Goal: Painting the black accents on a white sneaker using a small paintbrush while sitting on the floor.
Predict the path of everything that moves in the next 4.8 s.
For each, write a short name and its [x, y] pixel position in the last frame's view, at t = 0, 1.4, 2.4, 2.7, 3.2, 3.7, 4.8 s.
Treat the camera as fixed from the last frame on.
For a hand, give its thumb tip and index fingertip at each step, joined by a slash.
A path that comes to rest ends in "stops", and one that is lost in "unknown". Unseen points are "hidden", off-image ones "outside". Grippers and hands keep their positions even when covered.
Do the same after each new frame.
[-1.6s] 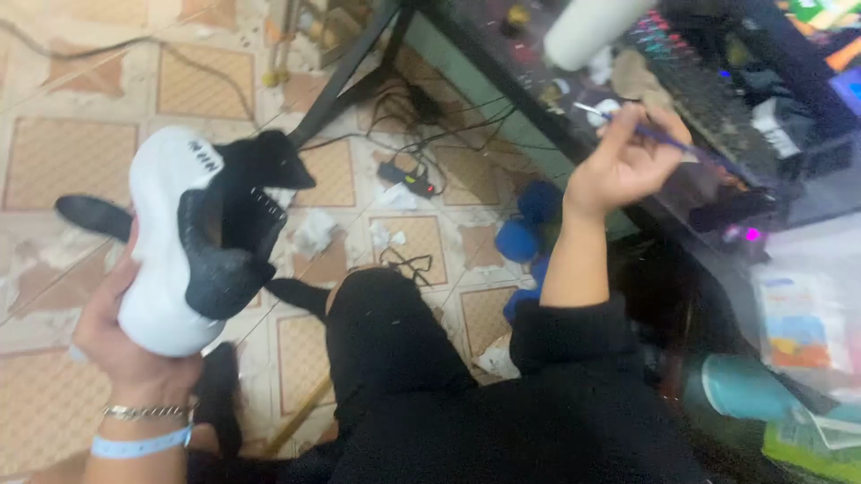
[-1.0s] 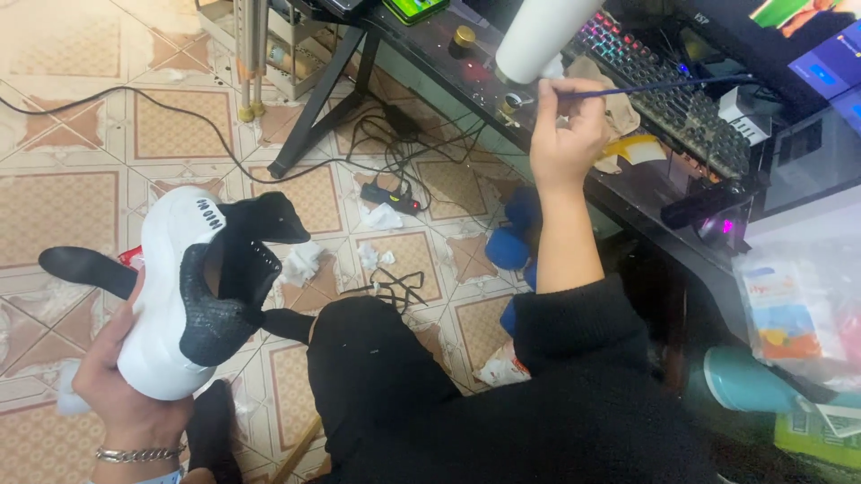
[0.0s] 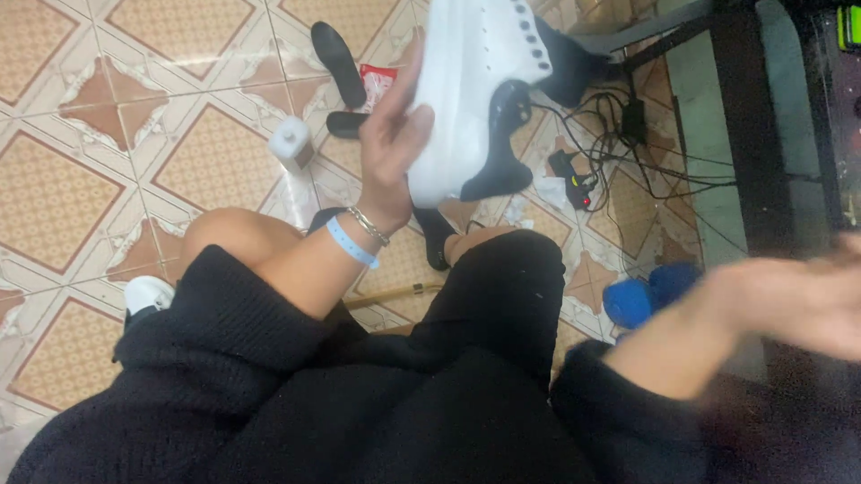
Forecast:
black and white sneaker: [482, 91] [425, 106] [423, 109] [425, 109] [424, 108] [418, 107] [414, 110]
blue-handled paintbrush: hidden [618, 243] [592, 226] [589, 232] [599, 246] stops
left hand: [431, 108]/[418, 40] [396, 101]/[389, 58] [395, 101]/[387, 53] [395, 102]/[386, 54] [393, 101]/[381, 50] [390, 96]/[383, 53] [387, 93]/[379, 50]
right hand: outside/[851, 277] [546, 163]/[556, 193] [525, 160]/[540, 184] [517, 164]/[533, 185] [524, 170]/[537, 201] [511, 171]/[528, 195] [529, 165]/[540, 193]

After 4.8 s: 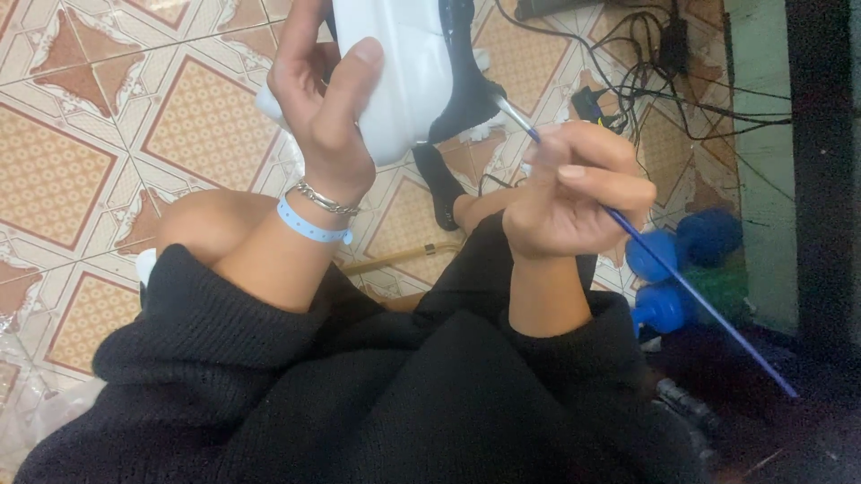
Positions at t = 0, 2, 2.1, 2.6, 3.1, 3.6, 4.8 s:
black and white sneaker: [406, 65] [474, 74] [471, 67] [446, 69] [447, 72] [446, 76] [445, 83]
blue-handled paintbrush: [643, 243] hidden outside [669, 262] [667, 259] [663, 254] [649, 259]
left hand: [369, 46]/outside [421, 67]/[443, 18] [417, 63]/[437, 15] [388, 58]/[380, 9] [390, 58]/[395, 7] [390, 62]/[366, 24] [394, 65]/[393, 67]
right hand: [556, 137]/[568, 175] outside outside [585, 154]/[600, 190] [575, 149]/[589, 184] [572, 142]/[588, 180] [554, 155]/[573, 183]

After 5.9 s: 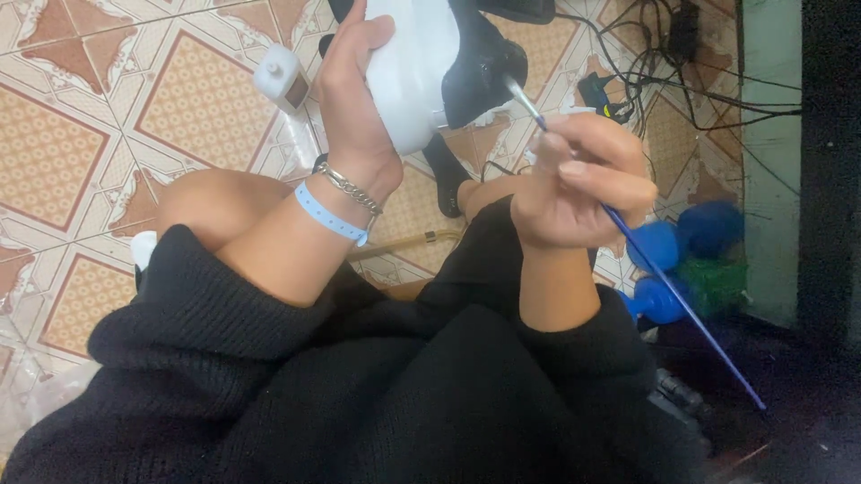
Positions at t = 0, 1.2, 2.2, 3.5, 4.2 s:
black and white sneaker: [439, 54] [442, 34] [454, 59] [439, 34] [455, 58]
blue-handled paintbrush: [634, 242] [651, 250] outside [641, 240] [623, 247]
left hand: [383, 32]/outside [381, 31]/[399, 16] [400, 51]/[406, 59] [391, 42]/outside [392, 44]/[384, 6]
right hand: [551, 139]/[570, 168] [554, 131]/[577, 166] outside [557, 137]/[578, 174] [530, 141]/[550, 174]

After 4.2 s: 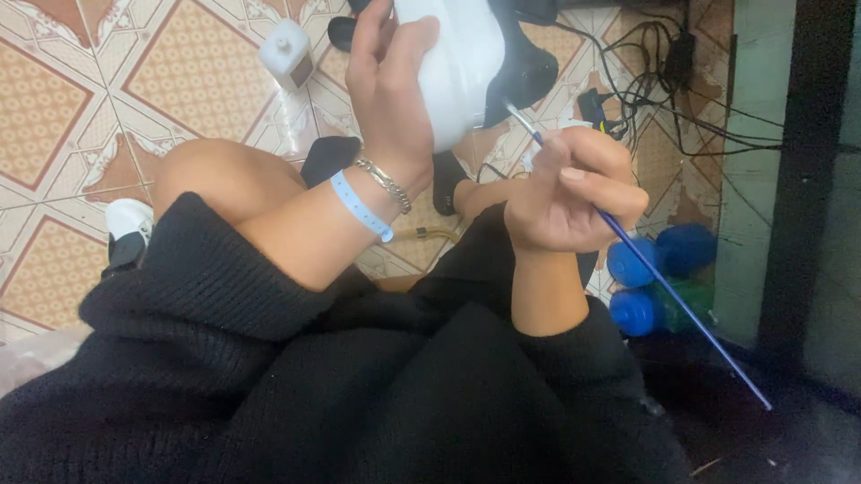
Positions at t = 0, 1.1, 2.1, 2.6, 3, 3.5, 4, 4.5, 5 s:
black and white sneaker: [482, 54] [485, 61] [481, 67] stops
blue-handled paintbrush: [638, 255] [631, 248] [616, 244] [613, 257] [606, 255] [605, 263] [600, 261] [602, 263] [605, 267]
left hand: [423, 31]/outside [424, 30]/outside [419, 23]/[422, 21] [420, 26]/[418, 18] [421, 28]/[418, 24] [420, 28]/[416, 26] [420, 31]/[416, 35] [418, 30]/[415, 34] [415, 23]/[416, 13]
right hand: [556, 144]/[573, 178] [548, 139]/[568, 173] [538, 148]/[556, 178] [532, 153]/[549, 182] [531, 158]/[551, 185] [530, 161]/[549, 190] stops

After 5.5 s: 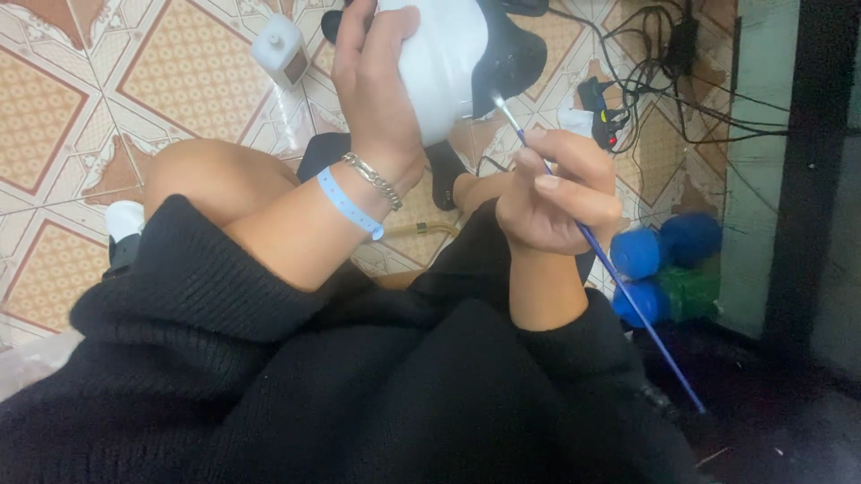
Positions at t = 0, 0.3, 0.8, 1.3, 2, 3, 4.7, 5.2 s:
black and white sneaker: [465, 54] [466, 47] [461, 39] [457, 30] [459, 29] [445, 10] [526, 62] [483, 56]
blue-handled paintbrush: [599, 253] [616, 264] [617, 254] [611, 244] [615, 246] [714, 271] hidden [673, 228]
left hand: [405, 25]/[408, 9] [403, 22]/outside [404, 18]/outside [403, 20]/outside [405, 23]/outside [391, 13]/outside [450, 62]/[472, 92] [421, 58]/[453, 72]
right hand: [524, 152]/[547, 182] [536, 154]/[556, 185] [531, 141]/[552, 170] [535, 135]/[557, 168] [534, 136]/[559, 164] [684, 198]/[686, 229] unknown

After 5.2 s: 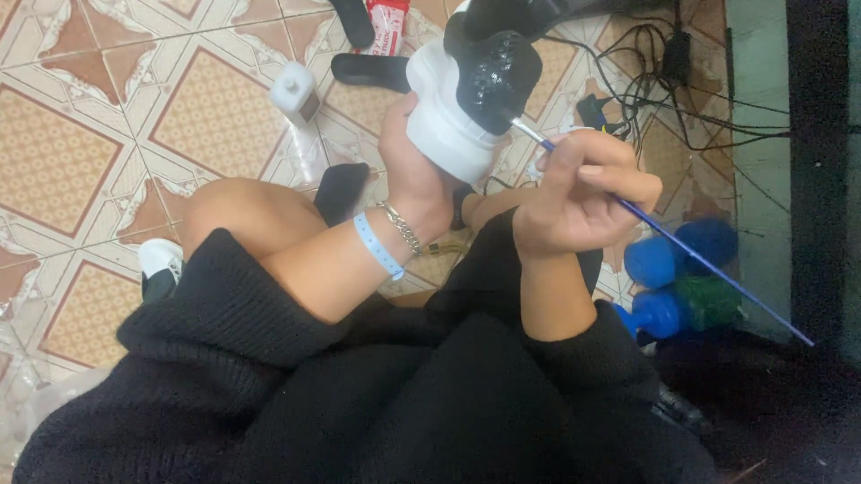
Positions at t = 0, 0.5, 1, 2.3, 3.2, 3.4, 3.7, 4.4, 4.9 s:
left hand: [417, 89]/[448, 100] [416, 99]/[424, 123] [417, 99]/[421, 128] [415, 97]/[421, 122] [420, 103]/[434, 125] [418, 102]/[434, 122] [422, 100]/[454, 110] stops
right hand: [582, 136]/[591, 173] [558, 149]/[576, 178] [566, 146]/[580, 184] [564, 143]/[571, 180] [583, 153]/[596, 182] [583, 157]/[597, 185] [581, 160]/[595, 187] stops

